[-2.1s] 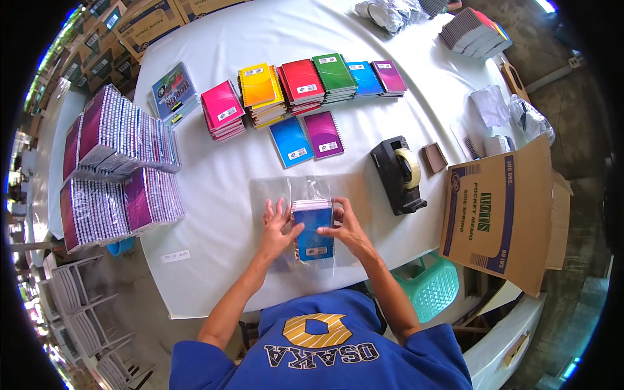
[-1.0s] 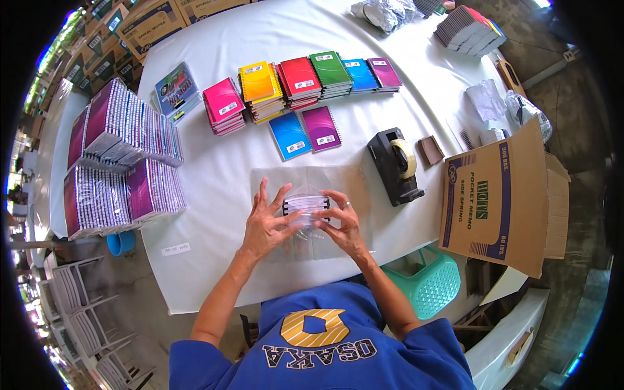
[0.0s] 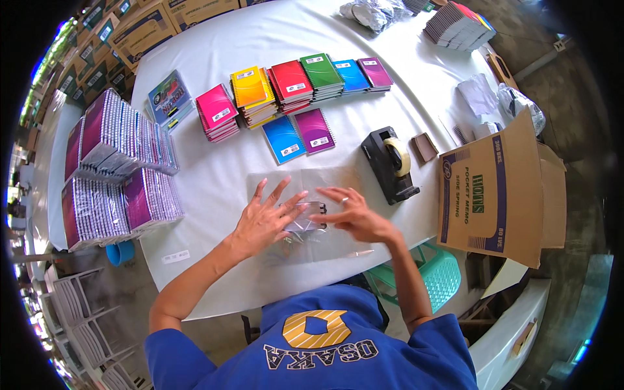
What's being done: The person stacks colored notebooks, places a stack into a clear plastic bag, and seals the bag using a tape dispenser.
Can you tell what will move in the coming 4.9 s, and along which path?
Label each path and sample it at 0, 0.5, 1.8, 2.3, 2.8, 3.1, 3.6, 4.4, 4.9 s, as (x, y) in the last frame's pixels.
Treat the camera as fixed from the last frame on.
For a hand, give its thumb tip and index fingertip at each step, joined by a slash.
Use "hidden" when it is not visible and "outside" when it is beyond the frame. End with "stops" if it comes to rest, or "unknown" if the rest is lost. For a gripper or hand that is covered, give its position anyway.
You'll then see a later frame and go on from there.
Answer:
notebook stack in clear plastic bag: (304, 218) (305, 217) (309, 217) (305, 217) (316, 204) (300, 206) (307, 215) stops
strip of clear tape: hidden (414, 180) (312, 227) hidden hidden hidden hidden hidden hidden
left hand: (284, 237)/(305, 207) (286, 232)/(304, 208) (312, 227)/(317, 192) (298, 237)/(297, 181) (264, 239)/(227, 207) (304, 240)/(273, 188) (287, 217)/(274, 183) (294, 238)/(300, 218) (298, 231)/(304, 216)
right hand: (341, 215)/(324, 208) (420, 188)/(415, 189) (312, 229)/(313, 238) (325, 228)/(338, 209) (300, 226)/(291, 207) (314, 229)/(310, 186) (340, 222)/(331, 219) (331, 237)/(331, 230) (322, 231)/(317, 215)

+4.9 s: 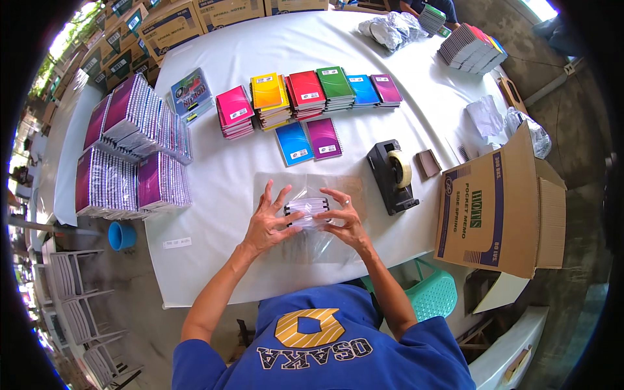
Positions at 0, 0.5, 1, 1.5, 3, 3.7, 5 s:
strip of clear tape: hidden hidden hidden hidden hidden (414, 189) (317, 230)
left hand: (297, 230)/(304, 215) (301, 215)/(303, 191) (298, 215)/(306, 201) (285, 234)/(289, 208) (300, 222)/(308, 205) (295, 234)/(310, 212) (306, 231)/(316, 203)
right hand: (320, 232)/(316, 215) (315, 212)/(317, 198) (317, 213)/(312, 205) (329, 234)/(330, 209) (316, 217)/(311, 211) (407, 194)/(412, 189) (316, 231)/(312, 239)

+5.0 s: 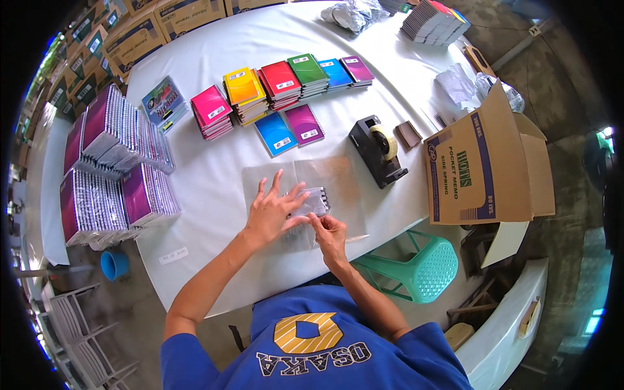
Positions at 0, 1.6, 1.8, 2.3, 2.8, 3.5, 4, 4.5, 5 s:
notebook stack in clear plastic bag: (308, 204) (84, 209) stops
empty clear plastic bag: hidden (305, 195) (305, 195) (327, 198) (326, 194) (328, 189) (328, 192) (325, 196) (325, 196)
left hand: (301, 216)/(306, 187) (64, 230)/(69, 218) (61, 268)/(51, 271) (153, 223)/(154, 208) (150, 228)/(153, 216) (284, 266)/(291, 246) (283, 264)/(290, 244) (306, 179)/(321, 156) (330, 131)/(333, 112)
right hand: (310, 215)/(308, 224) (167, 199)/(160, 182) (272, 188)/(267, 175) (348, 219)/(346, 205) (347, 220)/(341, 206) (351, 211)/(344, 194) (342, 166)/(335, 152) (351, 71)/(363, 70) (359, 72)/(368, 72)

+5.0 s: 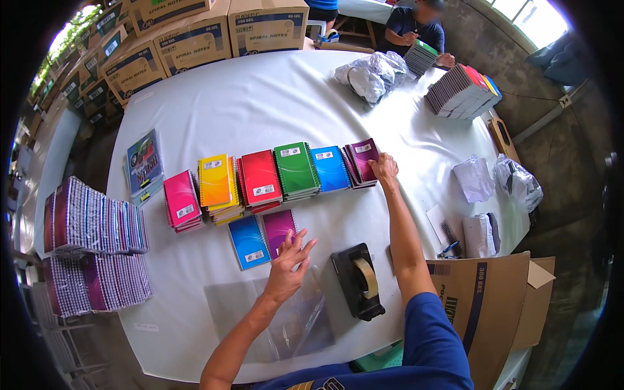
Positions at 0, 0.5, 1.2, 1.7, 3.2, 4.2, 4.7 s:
purple spiral pocket notebook: (365, 159) (364, 157) (308, 210) (258, 228) (226, 341) (231, 316) (230, 319)
left hand: (308, 260)/(315, 241) (308, 250)/(311, 227) (291, 215)/(294, 203) (246, 219)/(256, 212) (221, 329)/(223, 321) (228, 306)/(228, 297) (227, 307)/(230, 300)
right hand: (367, 161)/(378, 160) (372, 158)/(375, 151) (324, 197)/(324, 196) (308, 168)/(320, 167) (257, 317)/(239, 317) (277, 298)/(265, 295) (289, 301)/(279, 294)

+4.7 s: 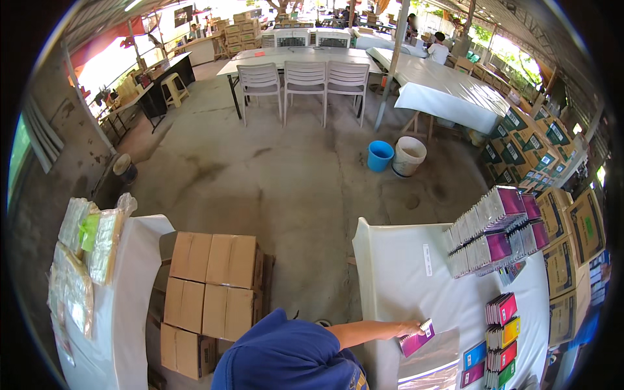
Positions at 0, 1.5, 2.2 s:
purple spiral pocket notebook: (416, 337) (411, 334) (427, 359)
left hand: (425, 335)/(423, 335) (422, 332)/(422, 331) (434, 359)/(431, 360)
right hand: (428, 384)/(436, 378) outside/(434, 386) outside

